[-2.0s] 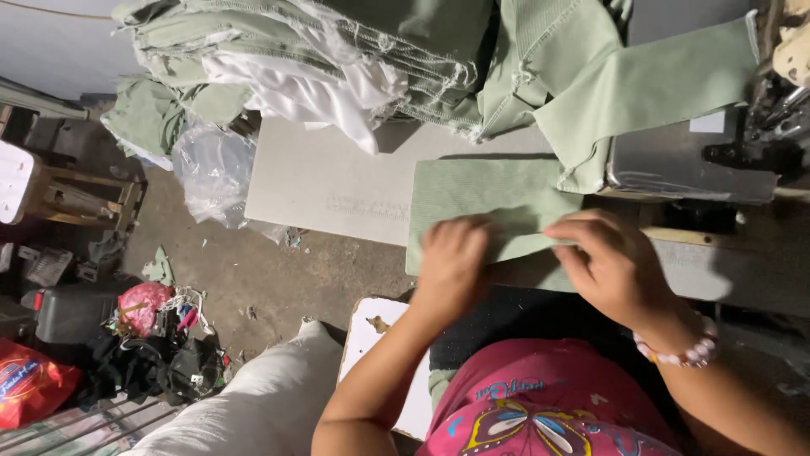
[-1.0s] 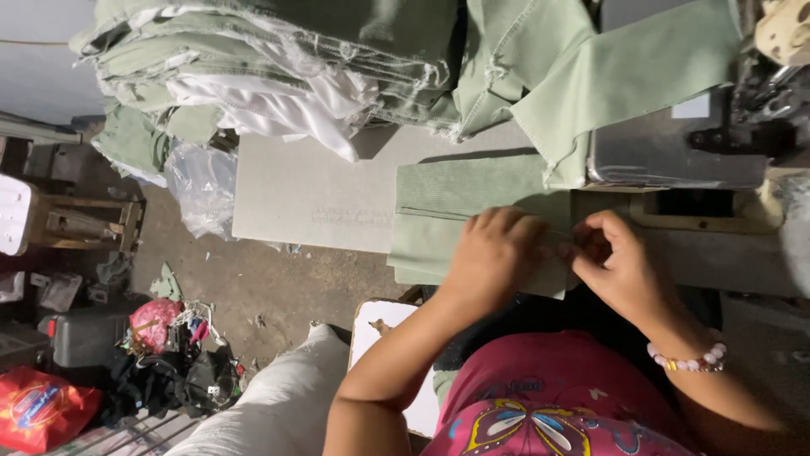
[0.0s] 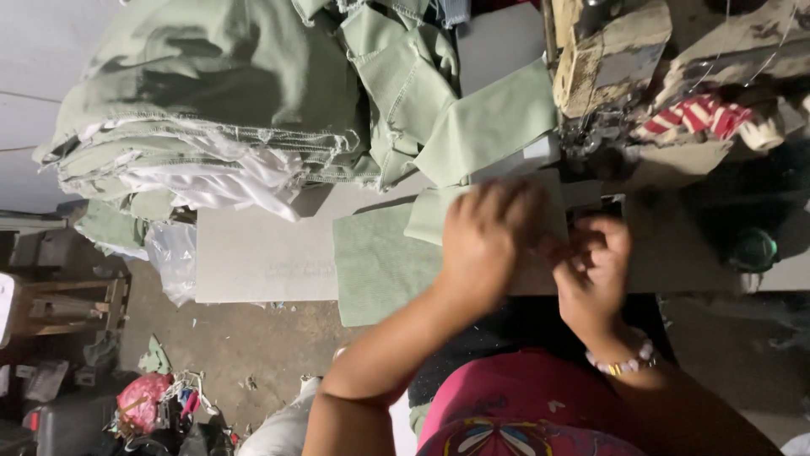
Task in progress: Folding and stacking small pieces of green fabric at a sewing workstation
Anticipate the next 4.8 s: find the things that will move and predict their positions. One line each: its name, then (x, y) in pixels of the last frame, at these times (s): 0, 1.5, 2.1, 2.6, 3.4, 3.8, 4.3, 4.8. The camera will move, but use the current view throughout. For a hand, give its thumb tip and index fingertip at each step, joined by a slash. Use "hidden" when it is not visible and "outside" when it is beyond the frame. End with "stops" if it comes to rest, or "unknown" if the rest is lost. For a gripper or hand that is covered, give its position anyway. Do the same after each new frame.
green fabric piece: (481, 218) (514, 224) (572, 283) (484, 269) (514, 229) (512, 228) (494, 222) (488, 214)
left hand: (531, 210)/(537, 192) (530, 271)/(516, 250) (530, 222)/(535, 206) (422, 216)/(404, 208) (503, 202)/(498, 198) (487, 193)/(484, 195) (520, 179)/(528, 161) (603, 259)/(584, 169)
right hand: (548, 243)/(581, 228) (560, 222)/(560, 227) (590, 257)/(592, 249) (548, 257)/(549, 248) (526, 239)/(549, 216) (516, 235)/(542, 238) (543, 231)/(554, 226) (592, 249)/(600, 215)

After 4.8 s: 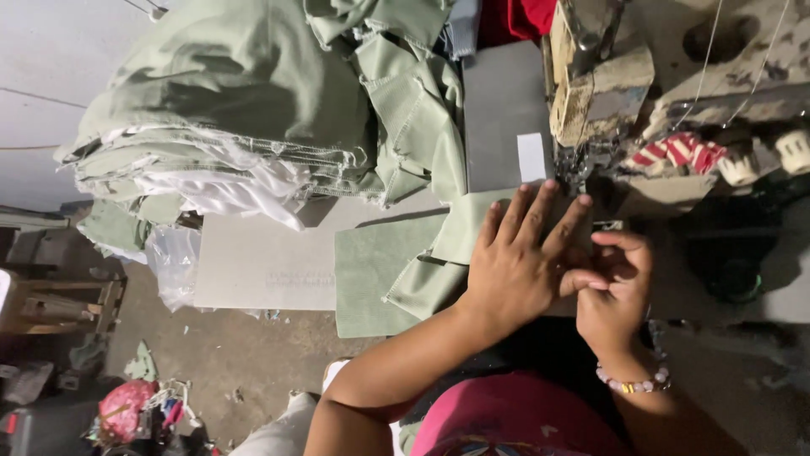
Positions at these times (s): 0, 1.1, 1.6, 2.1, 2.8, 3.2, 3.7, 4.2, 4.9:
green fabric strip: (443, 152) (418, 82) (405, 105) stops
green fabric piece: (494, 231) (472, 146) stops
green fabric piece: (399, 276) (399, 276) (399, 276) (408, 282) (406, 311) (419, 294) (409, 293) (504, 238) (514, 230)
left hand: (602, 280)/(586, 195) (374, 22)/(384, 9) (449, 215)/(448, 211) (444, 286)/(438, 296) (348, 307)/(349, 313) (363, 283)/(350, 289) (471, 275)/(458, 266) (538, 210)/(530, 189) (592, 248)/(581, 205)
right hand: (591, 273)/(599, 240) (590, 269)/(603, 243) (593, 267)/(606, 245) (462, 313)/(445, 278) (480, 297)/(472, 282) (474, 268)/(473, 251) (480, 300)/(496, 265) (557, 253)/(582, 247) (595, 255)/(607, 249)

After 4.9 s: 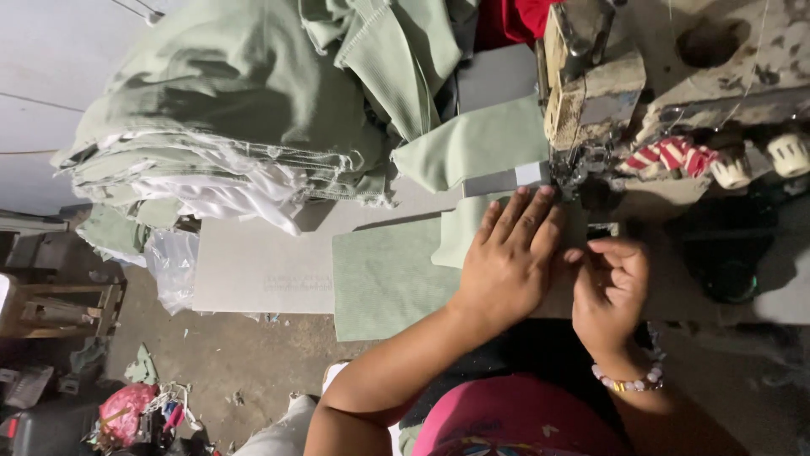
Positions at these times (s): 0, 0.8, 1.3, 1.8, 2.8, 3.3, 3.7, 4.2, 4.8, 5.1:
green fabric piece: (500, 231) (499, 221) (476, 146) (546, 270) (592, 324) (495, 235) (502, 255) (499, 243) (497, 231) (501, 242)
left hand: (576, 249)/(564, 206) (560, 244)/(541, 208) (516, 152)/(515, 129) (545, 315)/(539, 302) (632, 278)/(626, 253) (420, 205)/(411, 189) (516, 239)/(506, 227) (489, 220)/(483, 219) (525, 198)/(519, 184) (583, 281)/(565, 215)
right hand: (583, 255)/(594, 249) (572, 252)/(573, 241) (563, 234)/(567, 218) (574, 243)/(580, 245) (606, 302)/(611, 302) (564, 246)/(582, 258) (520, 264)/(548, 238) (522, 248)/(536, 246) (525, 244)/(529, 252) (569, 278)/(577, 264)

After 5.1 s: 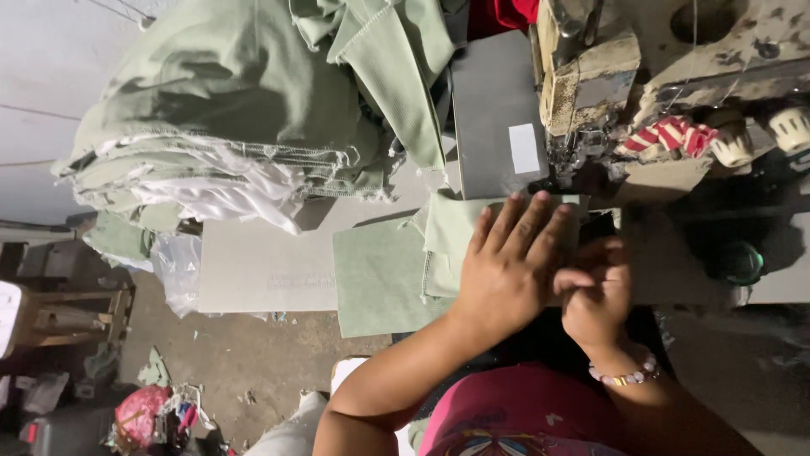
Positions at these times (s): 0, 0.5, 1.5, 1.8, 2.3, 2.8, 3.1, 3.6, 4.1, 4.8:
green fabric piece: (500, 234) (486, 218) (477, 119) stops
green fabric piece: (402, 276) (402, 276) (402, 276) (411, 276) (405, 281) (418, 304) (423, 303) (417, 284) (421, 279) (502, 237)
left hand: (584, 271)/(564, 204) (543, 224)/(532, 190) unknown
right hand: (571, 268)/(579, 254) (580, 236)/(572, 220) (552, 271)/(555, 254) (531, 270)/(531, 258) (467, 298)/(448, 271) (492, 310)/(471, 299) (488, 287)/(496, 288) (483, 259)/(495, 259) (484, 284)/(505, 294) (559, 274)/(560, 259)

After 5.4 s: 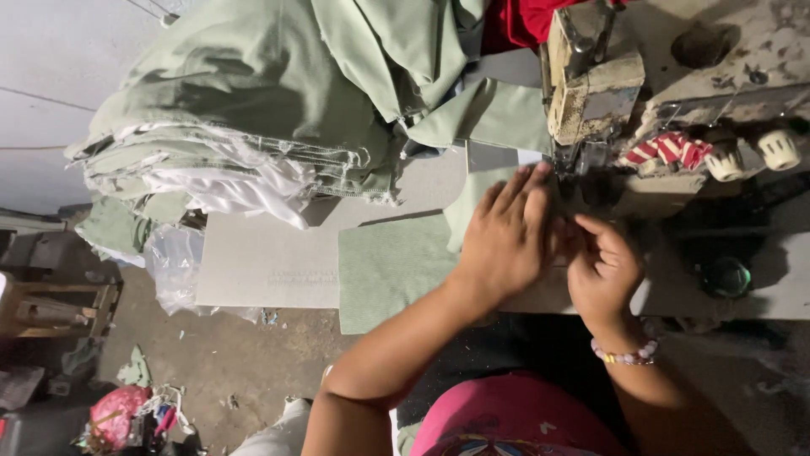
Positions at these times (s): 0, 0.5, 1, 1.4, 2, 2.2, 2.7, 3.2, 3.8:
green fabric piece: (506, 209) (508, 142) (580, 246) (554, 270) (496, 266) (492, 259) (487, 268) (498, 225) (499, 237)
left hand: (565, 220)/(548, 189) (496, 157)/(496, 148) (565, 304)/(559, 285) (517, 238)/(514, 199) (496, 257)/(485, 249) (480, 242)/(474, 241) (490, 248)/(479, 246) (526, 200)/(522, 183) (588, 272)/(576, 206)
right hand: (574, 234)/(577, 220) (551, 239)/(559, 220) (605, 234)/(611, 234) (568, 278)/(573, 283) (512, 269)/(523, 253) (516, 268)/(525, 252) (514, 267)/(535, 264) (536, 242)/(558, 239) (582, 284)/(588, 254)

